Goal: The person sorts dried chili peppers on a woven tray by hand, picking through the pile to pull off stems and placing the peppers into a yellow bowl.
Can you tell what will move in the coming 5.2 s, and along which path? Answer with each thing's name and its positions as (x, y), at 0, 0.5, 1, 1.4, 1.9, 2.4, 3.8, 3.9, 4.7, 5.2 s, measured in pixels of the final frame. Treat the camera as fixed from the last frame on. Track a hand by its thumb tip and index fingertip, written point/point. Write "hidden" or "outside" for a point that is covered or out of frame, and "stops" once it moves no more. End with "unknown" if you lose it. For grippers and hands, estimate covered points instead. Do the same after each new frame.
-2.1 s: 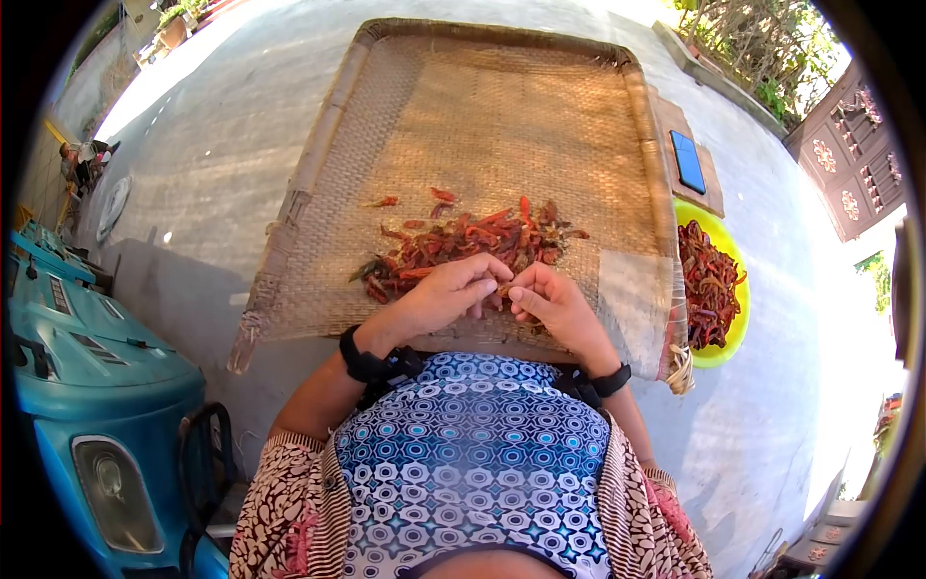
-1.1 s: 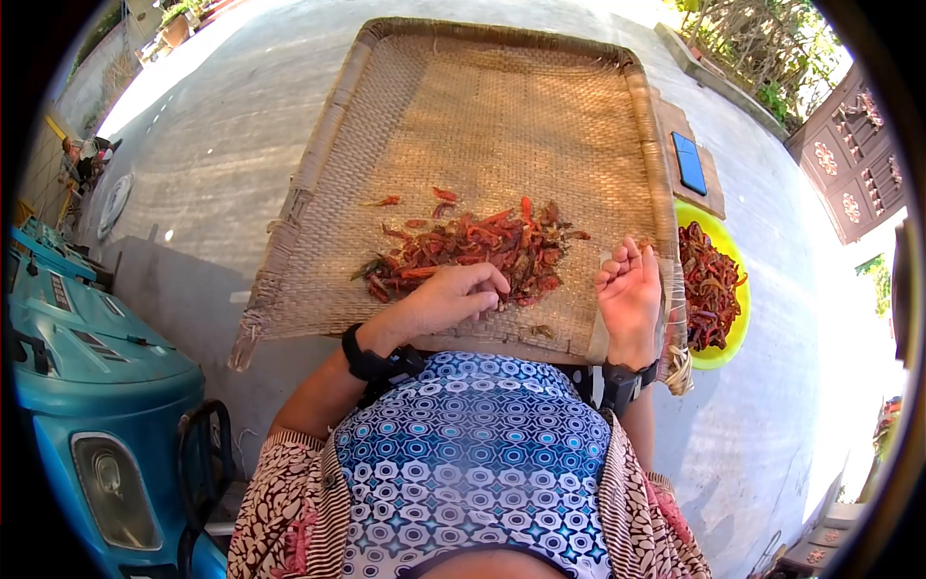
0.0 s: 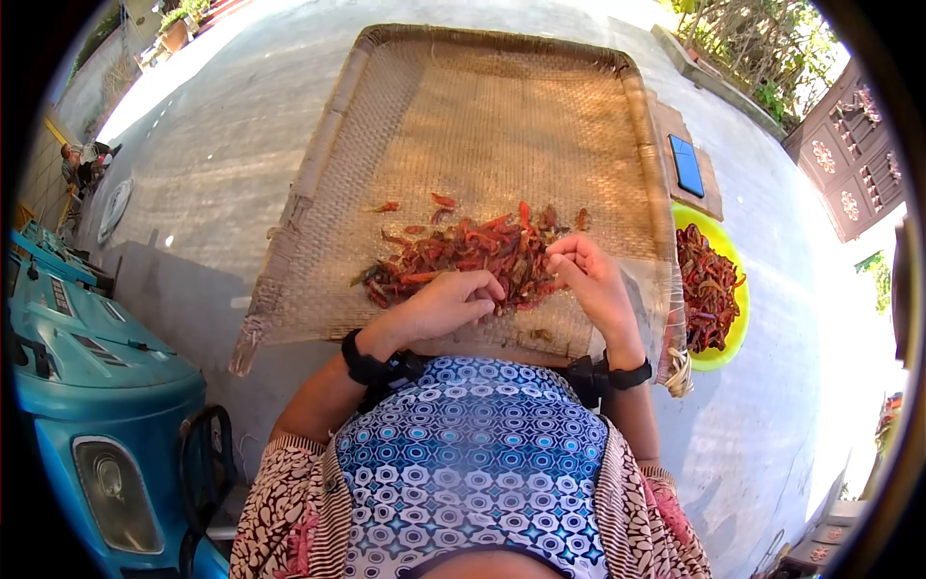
pile of dried chili peppers: (475, 253) (475, 253) (475, 253) (475, 253) (475, 253) (479, 260) (498, 252) stops
dark brown dried chili pepper: hidden (509, 281) (502, 295) (607, 224) hidden hidden hidden hidden hidden hidden
small red chili pepper: (388, 207) (388, 207) (388, 207) (388, 207) (388, 207) (388, 207) (388, 207) (388, 207) (389, 206) (493, 239)
left hand: (492, 307)/(499, 299) (491, 297)/(493, 280) (495, 291)/(493, 296) (460, 242)/(466, 231) (420, 253)/(414, 226) (405, 294)/(403, 249) (499, 236)/(495, 236) (504, 242)/(502, 243) (385, 217)/(384, 204) (479, 243)/(483, 235)
right hand: (557, 255)/(549, 254) (531, 275)/(530, 261) (513, 305)/(515, 294) (611, 244)/(608, 243) (676, 251)/(666, 240) (581, 250)/(579, 218) (518, 280)/(518, 276) (514, 286)/(515, 283) (704, 268)/(695, 256) (593, 251)/(583, 254)

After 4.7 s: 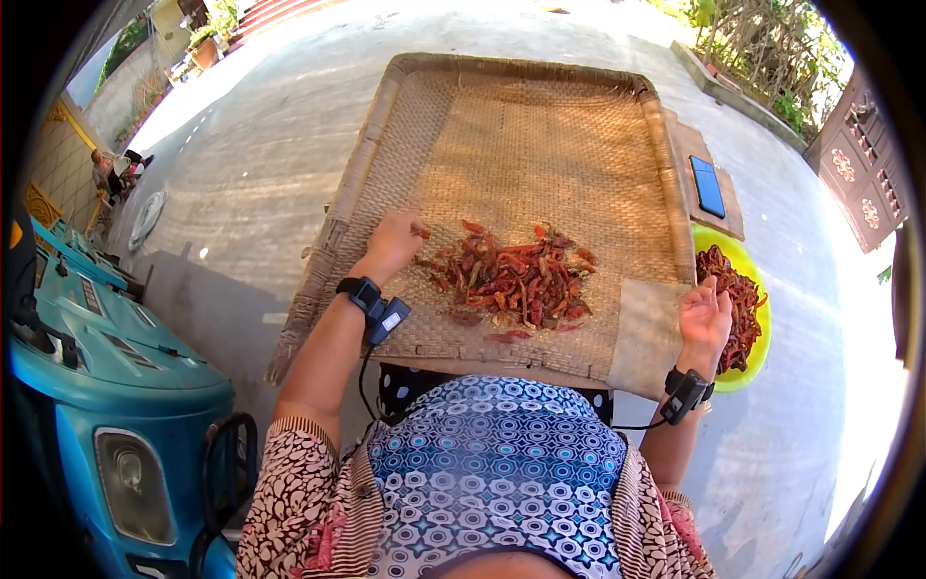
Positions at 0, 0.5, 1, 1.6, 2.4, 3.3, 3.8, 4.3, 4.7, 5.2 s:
small red chili pepper: (421, 232) (518, 264) hidden hidden hidden hidden hidden hidden hidden hidden
pale dried chili pepper: hidden hidden (542, 310) (557, 291) hidden hidden hidden hidden hidden hidden
left hand: (418, 241)/(417, 229) (506, 268)/(510, 260) (543, 315)/(536, 307) (529, 293)/(530, 283) (508, 307)/(506, 293) (509, 310)/(509, 299) (507, 316)/(503, 305) stops
right hand: (724, 289)/(714, 277) (612, 275)/(603, 278) (544, 311)/(547, 327) (577, 296)/(566, 311) (694, 278)/(678, 271) (695, 285)/(679, 267) (686, 285)/(676, 276) (681, 284)/(673, 279) (673, 281)/(663, 279) (641, 276)/(627, 281)

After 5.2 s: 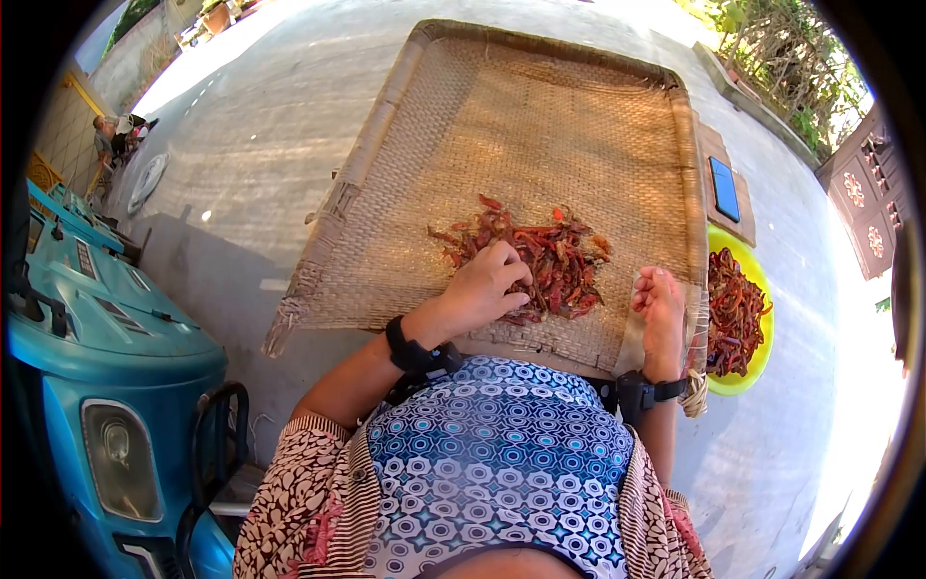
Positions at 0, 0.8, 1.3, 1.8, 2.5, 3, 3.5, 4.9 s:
right hand: (659, 270)/(644, 273) (634, 274)/(622, 280) (628, 276)/(617, 280) (627, 276)/(616, 281) (626, 276)/(615, 281) (626, 276)/(615, 281) (625, 275)/(615, 281) (585, 273)/(578, 280)

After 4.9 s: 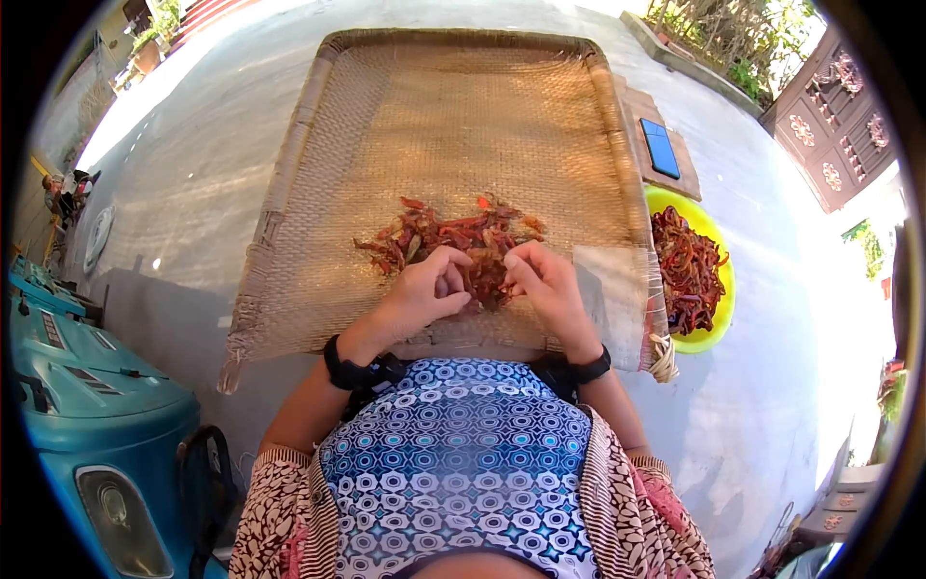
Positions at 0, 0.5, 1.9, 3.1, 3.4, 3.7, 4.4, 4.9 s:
left hand: (465, 297)/(465, 270) (463, 284)/(464, 263) (462, 280)/(465, 270) (461, 326)/(471, 300) (459, 301)/(466, 285) (458, 292)/(460, 284) (461, 292)/(460, 282) (465, 298)/(466, 288)
right hand: (511, 259)/(507, 266) (640, 237)/(628, 233) (551, 253)/(542, 244) (648, 231)/(636, 222) (572, 240)/(563, 236) (524, 254)/(515, 253) (479, 285)/(475, 280) (480, 284)/(478, 284)

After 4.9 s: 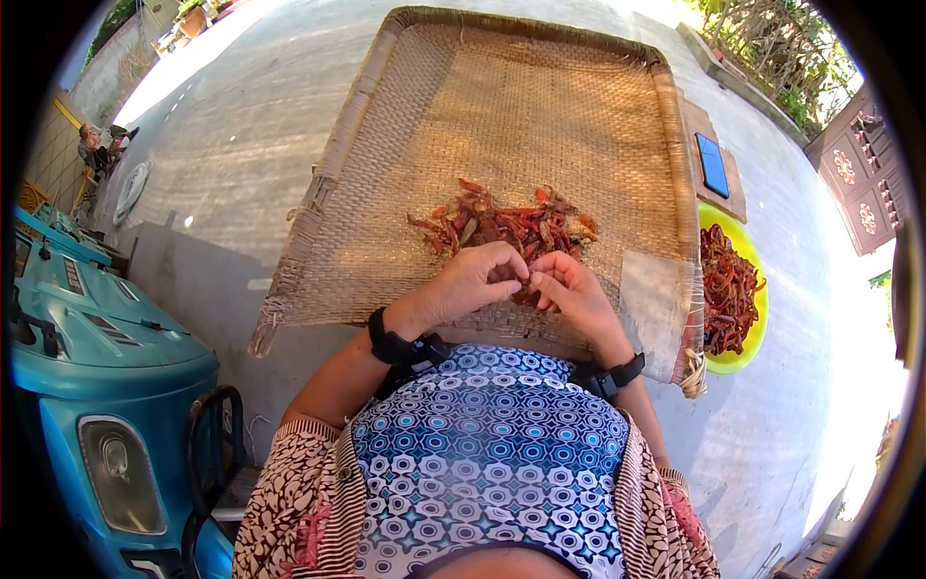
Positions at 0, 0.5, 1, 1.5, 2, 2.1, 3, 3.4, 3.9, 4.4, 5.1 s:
right hand: (535, 275)/(532, 275) (540, 274)/(536, 272) (551, 266)/(545, 267) (565, 259)/(554, 262) unknown

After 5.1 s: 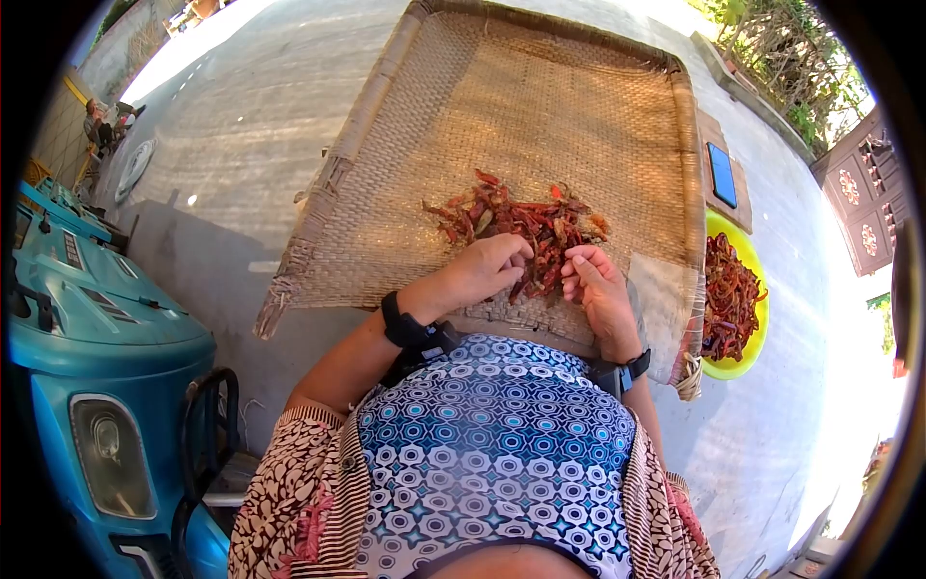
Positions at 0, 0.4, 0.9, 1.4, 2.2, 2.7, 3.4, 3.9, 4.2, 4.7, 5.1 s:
dark red dried chili pepper: (517, 289) (517, 289) (517, 289) (517, 289) (517, 289) (520, 285) (537, 279) (610, 242) hidden hidden hidden
right hand: (581, 256)/(570, 254) (581, 256)/(571, 253) (580, 255)/(569, 253) (581, 256)/(570, 253) (580, 255)/(569, 253) (573, 261)/(565, 258) (545, 279)/(543, 272) (623, 241)/(617, 245) (727, 258)/(721, 250) (594, 240)/(585, 239) (552, 240)/(549, 234)

